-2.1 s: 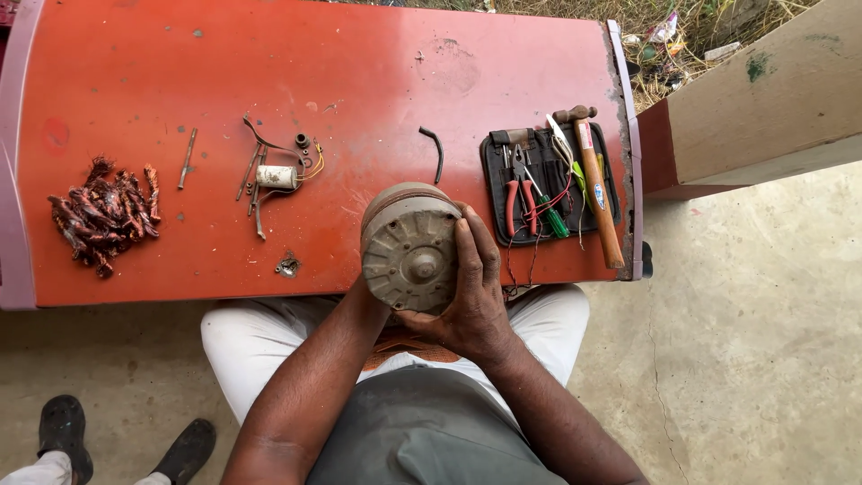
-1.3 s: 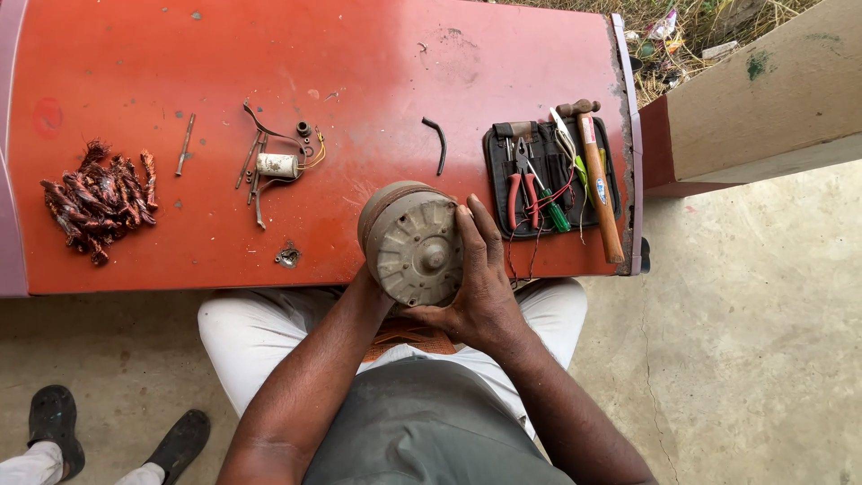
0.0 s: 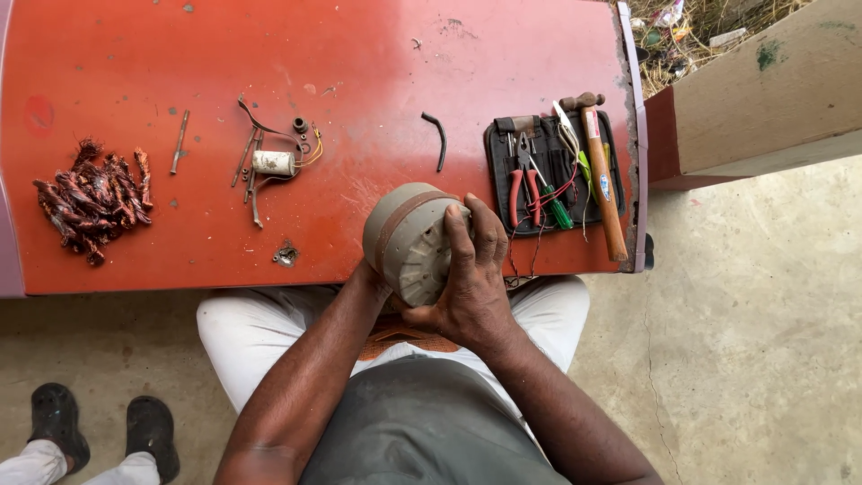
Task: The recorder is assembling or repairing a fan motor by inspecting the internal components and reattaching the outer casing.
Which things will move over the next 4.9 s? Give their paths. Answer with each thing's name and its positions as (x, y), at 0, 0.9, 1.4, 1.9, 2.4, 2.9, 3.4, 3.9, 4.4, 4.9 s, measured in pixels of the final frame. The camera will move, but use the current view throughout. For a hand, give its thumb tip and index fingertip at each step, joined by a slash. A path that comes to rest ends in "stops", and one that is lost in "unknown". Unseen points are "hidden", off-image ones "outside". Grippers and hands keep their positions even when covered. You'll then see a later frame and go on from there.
grey cylindrical fan motor: (415, 242) (410, 270) (405, 272) (405, 273) (406, 267) (412, 272) (432, 255) (417, 266) (397, 257) (383, 226)
left hand: (407, 212)/(437, 204) (404, 229)/(438, 224) (378, 261)/(410, 255) (404, 237)/(440, 232) (403, 232)/(442, 226) (410, 220)/(448, 215) (374, 270)/(391, 214) (407, 282)/(382, 221) (379, 292)/(372, 205) (357, 252)/(370, 184)
right hand: (395, 295)/(451, 207) (399, 346)/(464, 231) (399, 345)/(464, 230) (402, 347)/(457, 233) (421, 320)/(475, 212) (436, 308)/(447, 224) (451, 295)/(458, 226) (439, 298)/(449, 235) (407, 310)/(435, 230) (394, 261)/(414, 201)

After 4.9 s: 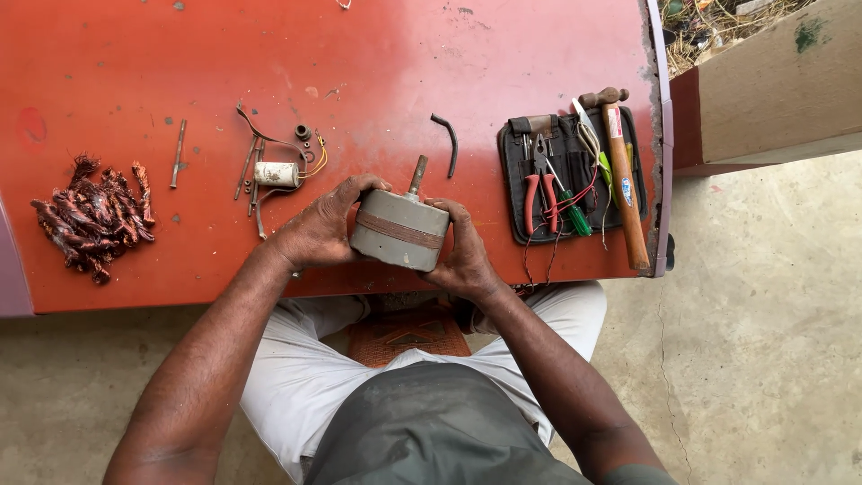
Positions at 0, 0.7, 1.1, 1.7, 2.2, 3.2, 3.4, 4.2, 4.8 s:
grey cylindrical fan motor: (400, 230) (398, 221) (413, 216) (417, 212) (418, 211) (414, 208) (412, 206) (403, 208) (403, 207)
long thin metal bolt: (245, 170) (245, 170) (245, 170) (245, 170) (245, 170) (316, 192) (331, 197) (308, 228) (324, 218)
left hand: (372, 256)/(387, 188) (368, 235)/(396, 176) (374, 226)/(415, 160) (280, 224)/(273, 208) (275, 139)/(267, 128) (270, 147)/(269, 131) (320, 184)/(312, 164) (306, 226)/(299, 226) (321, 217)/(316, 217)
right hand: (409, 265)/(432, 205) (404, 265)/(432, 194) (408, 256)/(441, 200) (409, 252)/(448, 203) (409, 251)/(451, 204) (407, 248)/(445, 201) (405, 247)/(444, 199) (384, 240)/(432, 208) (384, 242)/(433, 208)

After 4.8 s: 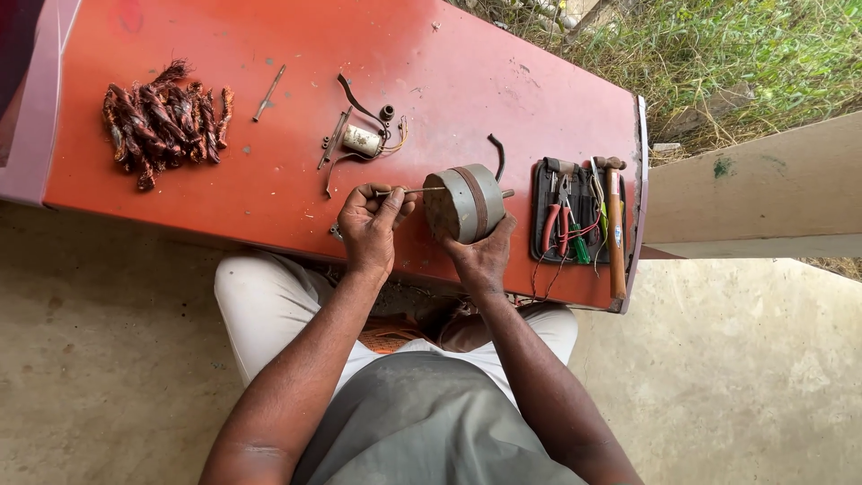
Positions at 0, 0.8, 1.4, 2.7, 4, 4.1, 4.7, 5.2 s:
grey cylindrical fan motor: (463, 203) (467, 205) (465, 207) (471, 198) (476, 205) (474, 206) (475, 197) (490, 198)
long thin metal bolt: (412, 190) (435, 189) hidden (497, 200) (503, 210) (500, 210) (509, 188) (516, 171)
left hand: (396, 192)/(389, 191) (431, 188)/(423, 200) (433, 192)/(432, 192) (491, 227)/(450, 172) (493, 235)/(457, 180) (492, 234)/(456, 179) (500, 221)/(454, 175) (474, 190)/(446, 174)
right hand: (439, 230)/(488, 210) (441, 229)/(491, 213) (440, 237)/(490, 213) (463, 265)/(485, 227) (488, 266)/(492, 252) (500, 259)/(510, 244) (458, 265)/(491, 223) (451, 234)/(508, 206)

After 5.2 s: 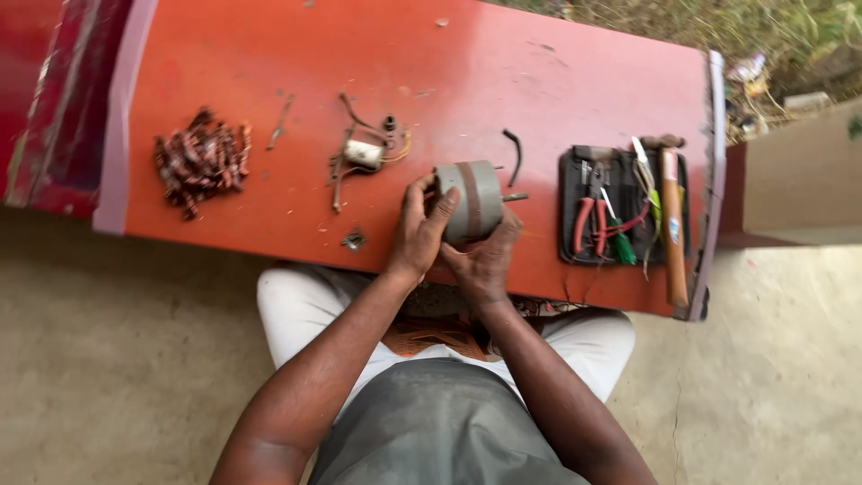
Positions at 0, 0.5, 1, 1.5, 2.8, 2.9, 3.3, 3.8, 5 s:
grey cylindrical fan motor: (467, 199) (463, 202) (456, 207) (456, 206) (451, 179) stops
long thin metal bolt: (498, 167) hidden hidden hidden hidden hidden hidden hidden (466, 135)
long thin metal bolt: (280, 121) (280, 121) (252, 130) (219, 153) (367, 206) (372, 210) (373, 205) (376, 196) (379, 189)
left hand: (441, 194)/(426, 179) (280, 161)/(270, 153) (273, 155)/(269, 159) (264, 184)/(275, 187) (363, 231)/(364, 226) (369, 231)/(370, 226) (373, 227)/(374, 223) (379, 217)/(381, 214) (395, 207)/(396, 203)
right hand: (432, 240)/(488, 206) (436, 235)/(489, 204) (429, 242)/(486, 207) (431, 241)/(487, 207) (427, 213)/(492, 173) (429, 212)/(492, 170) (437, 213)/(497, 157) (448, 214)/(495, 155) (441, 216)/(492, 162)

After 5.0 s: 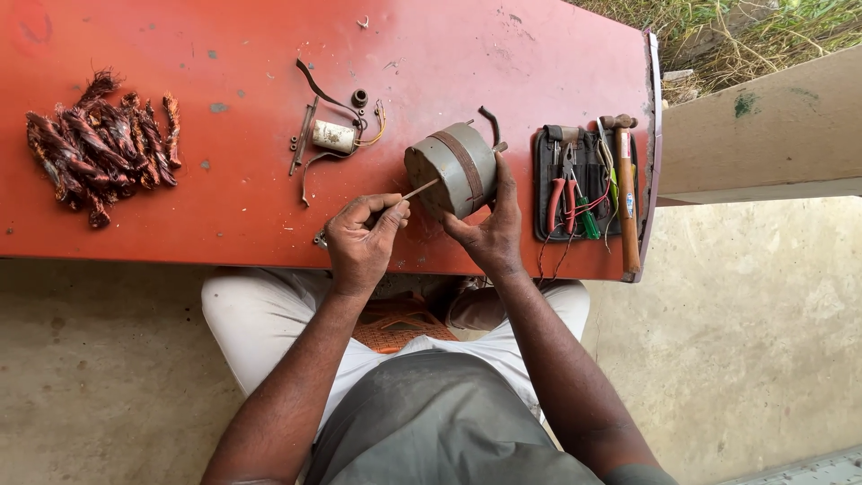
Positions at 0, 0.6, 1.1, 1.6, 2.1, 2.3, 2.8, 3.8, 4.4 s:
grey cylindrical fan motor: (451, 171) (451, 176) (450, 172) (453, 174) (451, 177) (450, 176) (470, 174) (463, 194) (471, 229)
long thin metal bolt: (470, 123) (473, 128) (476, 125) (480, 129) (477, 132) (478, 132) (508, 141) (430, 175) hidden
left hand: (403, 206)/(403, 201) (392, 193)/(394, 197) (413, 194)/(407, 188) (430, 184)/(417, 192) (423, 194)/(412, 183) (419, 194)/(406, 184) (482, 209)/(448, 166) (452, 216)/(411, 162) (462, 237)/(431, 196)
right hand: (441, 210)/(499, 152) (434, 215)/(496, 162) (432, 214)/(494, 163) (427, 220)/(497, 169) (426, 226)/(489, 174) (423, 225)/(488, 173) (443, 226)/(498, 180) (502, 236)/(478, 199) (515, 248)/(479, 214)

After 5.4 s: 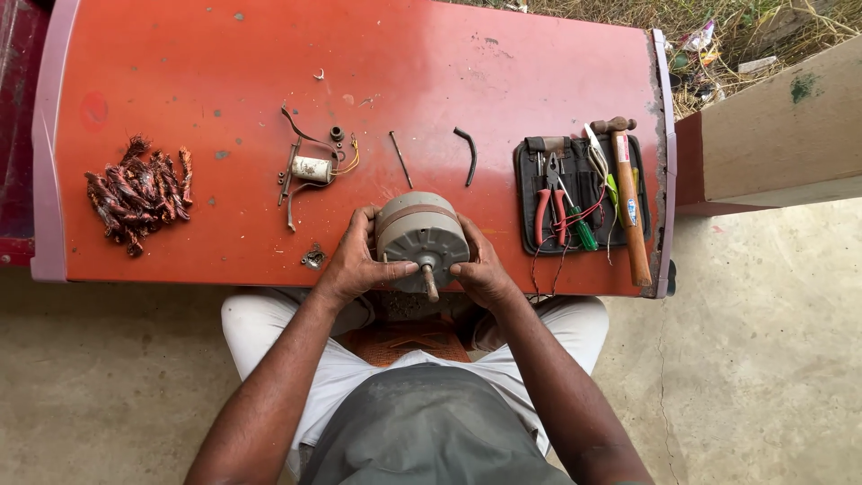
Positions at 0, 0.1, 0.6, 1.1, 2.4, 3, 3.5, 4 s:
grey cylindrical fan motor: (420, 241) (416, 241) (384, 241) (384, 242) (406, 244) (412, 248) (408, 214) (408, 218)
long thin metal bolt: (385, 257) (381, 262) (379, 292) hidden hidden (397, 296) (380, 243) (376, 243)
long thin metal bolt: (401, 159) (401, 159) (401, 159) (442, 174) (447, 230) (431, 206) (426, 172) (419, 247)
left hand: (408, 266)/(387, 211) (409, 270)/(382, 211) (391, 286)/(351, 218) (366, 287)/(367, 253) (387, 285)/(406, 251) (399, 290)/(389, 214) (400, 249)/(388, 180) (393, 251)/(395, 180)
right hand: (451, 268)/(442, 213) (449, 270)/(437, 209) (404, 160)/(406, 140) (461, 136)/(460, 117) (451, 228)/(449, 218) (462, 243)/(431, 191) (433, 175)/(424, 164) (442, 179)/(432, 187)

